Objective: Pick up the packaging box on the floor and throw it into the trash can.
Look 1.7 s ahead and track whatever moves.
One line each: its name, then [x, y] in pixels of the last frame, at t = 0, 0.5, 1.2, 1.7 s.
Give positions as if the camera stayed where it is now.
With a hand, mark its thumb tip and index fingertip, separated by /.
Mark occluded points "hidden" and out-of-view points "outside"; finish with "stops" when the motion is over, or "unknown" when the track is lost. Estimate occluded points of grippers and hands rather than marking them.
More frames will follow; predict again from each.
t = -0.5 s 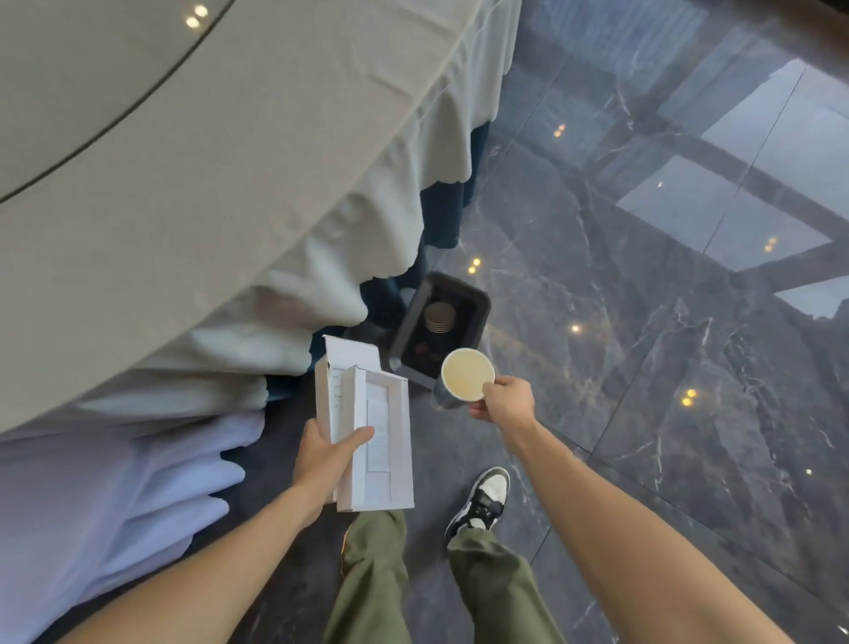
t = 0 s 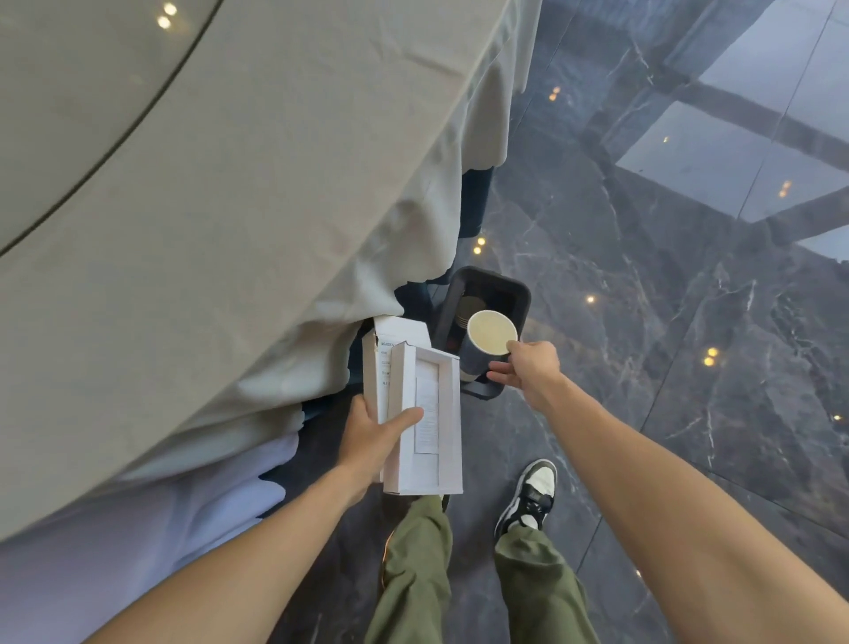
white inner box tray: [426, 420] [463, 394] [491, 346] [491, 329]
white printed packaging box: [381, 385] [410, 368] [421, 392] [440, 386]
left hand: [419, 411]/[388, 398] [446, 377]/[419, 378] [412, 381]/[400, 392] [419, 373]/[421, 379]
right hand: [511, 353]/[510, 354] [482, 420]/[471, 426] [502, 361]/[511, 370] [468, 388]/[458, 409]

